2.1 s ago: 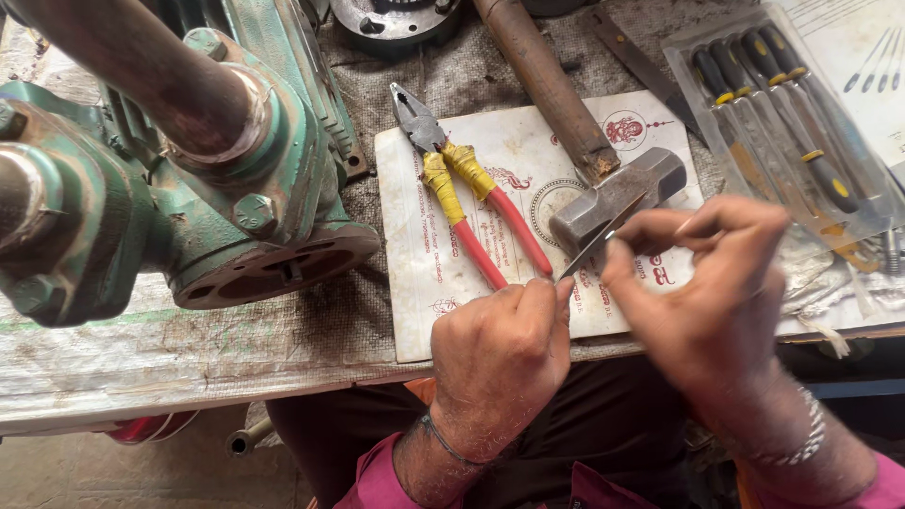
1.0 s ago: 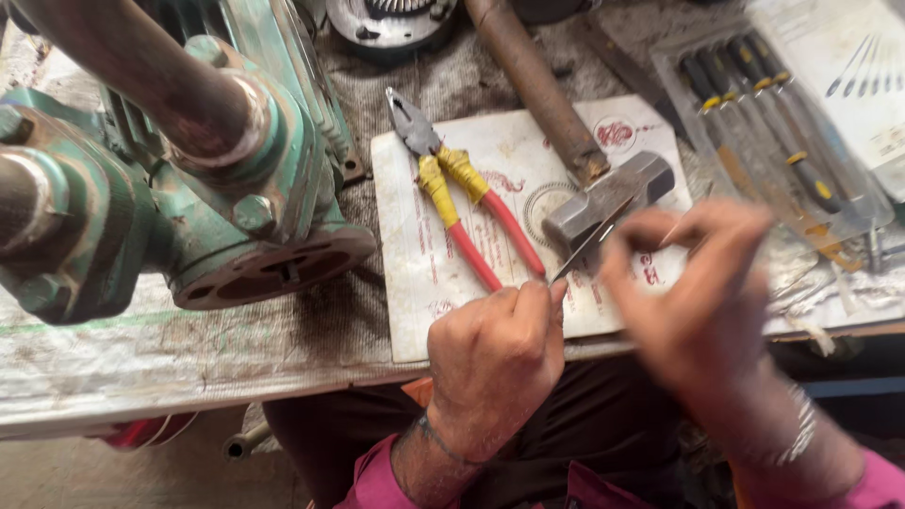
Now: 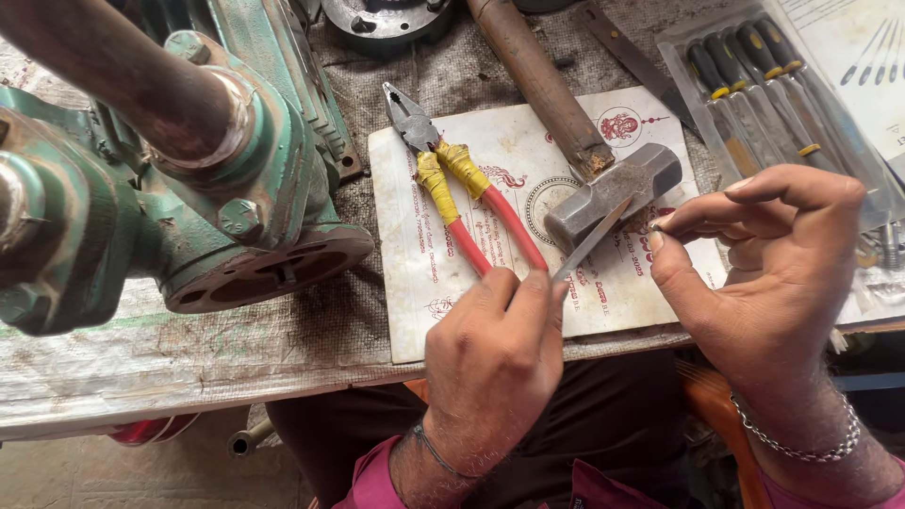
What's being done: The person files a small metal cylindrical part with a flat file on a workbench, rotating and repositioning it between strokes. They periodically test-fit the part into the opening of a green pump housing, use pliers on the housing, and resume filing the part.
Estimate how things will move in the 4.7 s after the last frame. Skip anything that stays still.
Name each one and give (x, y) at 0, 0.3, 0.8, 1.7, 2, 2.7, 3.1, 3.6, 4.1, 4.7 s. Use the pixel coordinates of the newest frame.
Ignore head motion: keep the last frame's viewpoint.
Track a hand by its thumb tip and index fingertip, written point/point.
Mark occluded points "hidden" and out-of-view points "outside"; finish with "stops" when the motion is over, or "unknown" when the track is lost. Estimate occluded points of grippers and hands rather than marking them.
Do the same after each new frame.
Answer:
small metal cylindrical part: (653, 229) (642, 253) (673, 271) (579, 257) (579, 256) (580, 255) (580, 254) (588, 240) (596, 226) (578, 255)
left hand: (562, 295)/(545, 283) (567, 299)/(557, 274) (557, 286)/(548, 263) (563, 295)/(554, 273) (562, 293)/(554, 276) (558, 298)/(553, 278) (555, 297)/(551, 279) (555, 295)/(550, 296) stops
right hand: (658, 240)/(750, 195) (657, 257)/(744, 182) (695, 273)/(752, 195) (589, 252)/(655, 244) (594, 248)/(660, 236) (590, 247)/(657, 235) (591, 249)/(655, 242) (585, 257)/(649, 249) (599, 240)/(657, 242) (591, 257)/(659, 245)

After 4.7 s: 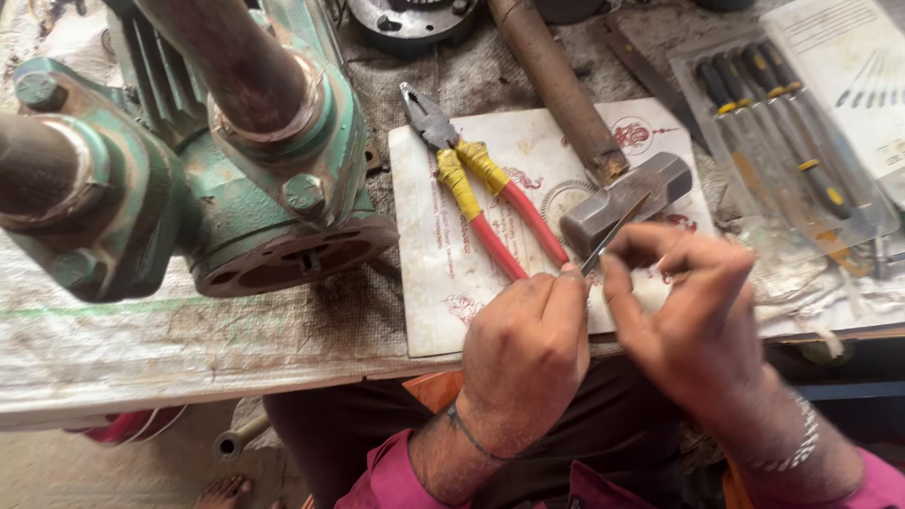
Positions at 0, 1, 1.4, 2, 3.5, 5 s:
small metal cylindrical part: (601, 252) (626, 221) (607, 241) (610, 240) hidden (648, 228)
right hand: (611, 256)/(686, 243) (622, 236)/(690, 231) (610, 245)/(682, 238) (613, 243)/(682, 243) (616, 242)/(689, 231) (664, 235)/(766, 201)

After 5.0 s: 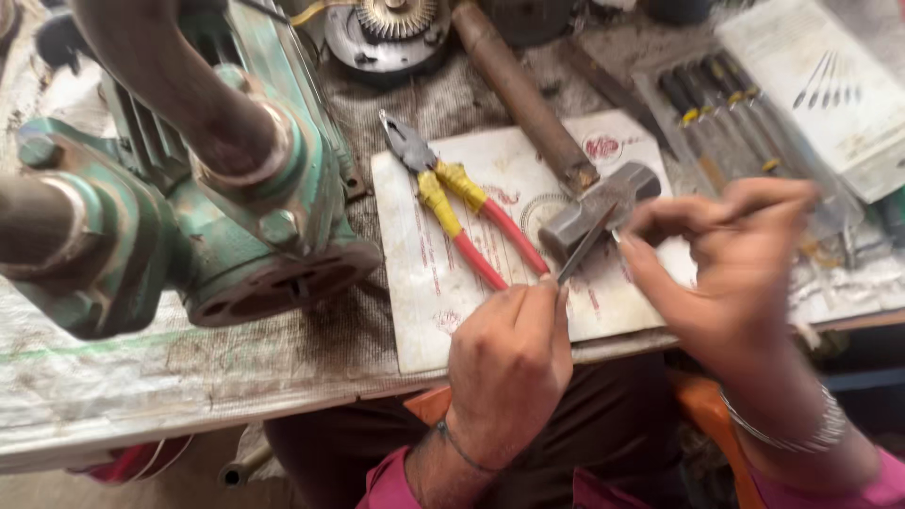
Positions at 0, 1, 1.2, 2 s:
small metal cylindrical part: (617, 236) (749, 254) (763, 264) (719, 281)
right hand: (633, 242)/(721, 205) (761, 255)/(748, 212) (769, 262)/(754, 211) (746, 281)/(744, 217)

